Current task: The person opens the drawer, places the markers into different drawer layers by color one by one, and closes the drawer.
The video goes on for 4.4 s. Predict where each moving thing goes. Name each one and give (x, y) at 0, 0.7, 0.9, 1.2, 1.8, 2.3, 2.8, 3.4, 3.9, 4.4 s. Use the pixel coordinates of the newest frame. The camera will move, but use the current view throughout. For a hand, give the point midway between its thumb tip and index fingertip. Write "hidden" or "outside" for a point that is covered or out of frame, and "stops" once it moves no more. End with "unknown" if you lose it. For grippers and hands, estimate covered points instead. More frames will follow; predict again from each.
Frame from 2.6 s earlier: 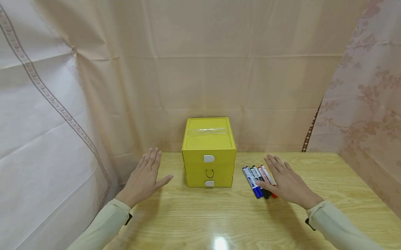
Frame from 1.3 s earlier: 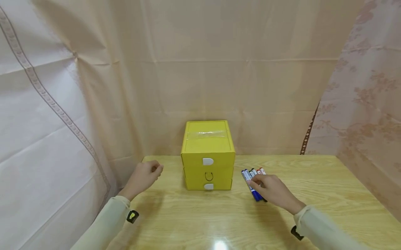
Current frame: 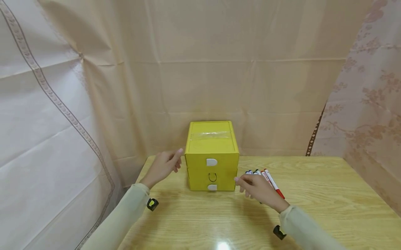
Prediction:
right hand: (237, 183) (232, 181) (230, 180) (227, 178) (221, 175) (216, 170) (215, 166) stops

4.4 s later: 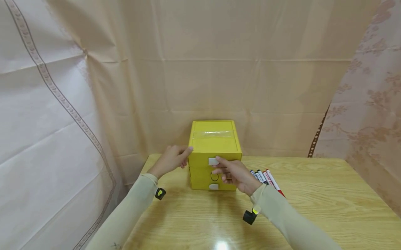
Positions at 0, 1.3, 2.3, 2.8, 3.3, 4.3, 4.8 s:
yellow top drawer with white handle: (215, 160) (215, 162) (215, 168) (215, 171) (215, 175) (215, 179) (215, 180)
right hand: (215, 162) (216, 166) (216, 173) (217, 176) (217, 182) (216, 189) (216, 189)

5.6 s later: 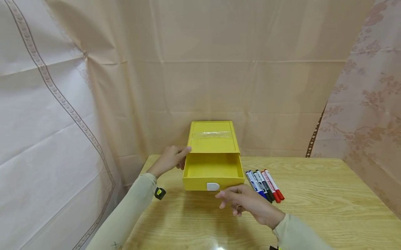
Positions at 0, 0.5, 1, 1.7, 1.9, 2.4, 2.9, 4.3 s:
right hand: (219, 194) (228, 202) (238, 197) (251, 188) (254, 187) (266, 185) (276, 187) (282, 194)

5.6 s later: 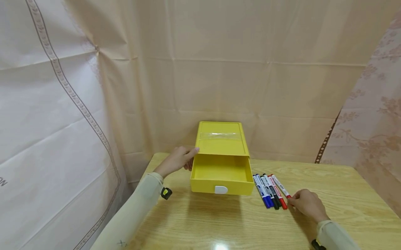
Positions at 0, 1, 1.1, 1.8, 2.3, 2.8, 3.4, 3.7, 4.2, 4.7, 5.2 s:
red-capped white marker: (283, 190) (287, 188) (286, 186) (285, 183) (283, 181) (281, 179) (276, 173) (275, 171) (271, 166) (267, 162) (268, 160)
right hand: (290, 202) (293, 200) (293, 199) (292, 196) (290, 194) (288, 191) (284, 187) (282, 185) (278, 181) (275, 177) (275, 175)

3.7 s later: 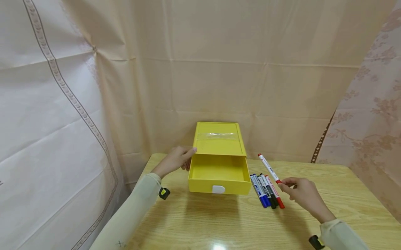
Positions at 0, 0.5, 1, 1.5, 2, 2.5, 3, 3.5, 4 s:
red-capped white marker: (271, 170) (267, 165) (263, 162) (263, 160) (260, 158) (256, 157) (252, 156) (248, 155) (243, 156)
right hand: (278, 184) (275, 180) (271, 176) (271, 175) (269, 173) (266, 173) (262, 171) (259, 171) (254, 172)

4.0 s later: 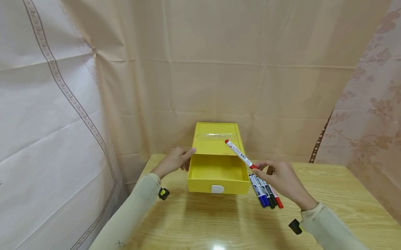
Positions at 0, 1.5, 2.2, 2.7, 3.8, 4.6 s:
red-capped white marker: (242, 156) (227, 162) (222, 168) (231, 180) hidden hidden
right hand: (253, 171) (241, 175) (239, 177) (239, 179) (253, 173) (264, 178)

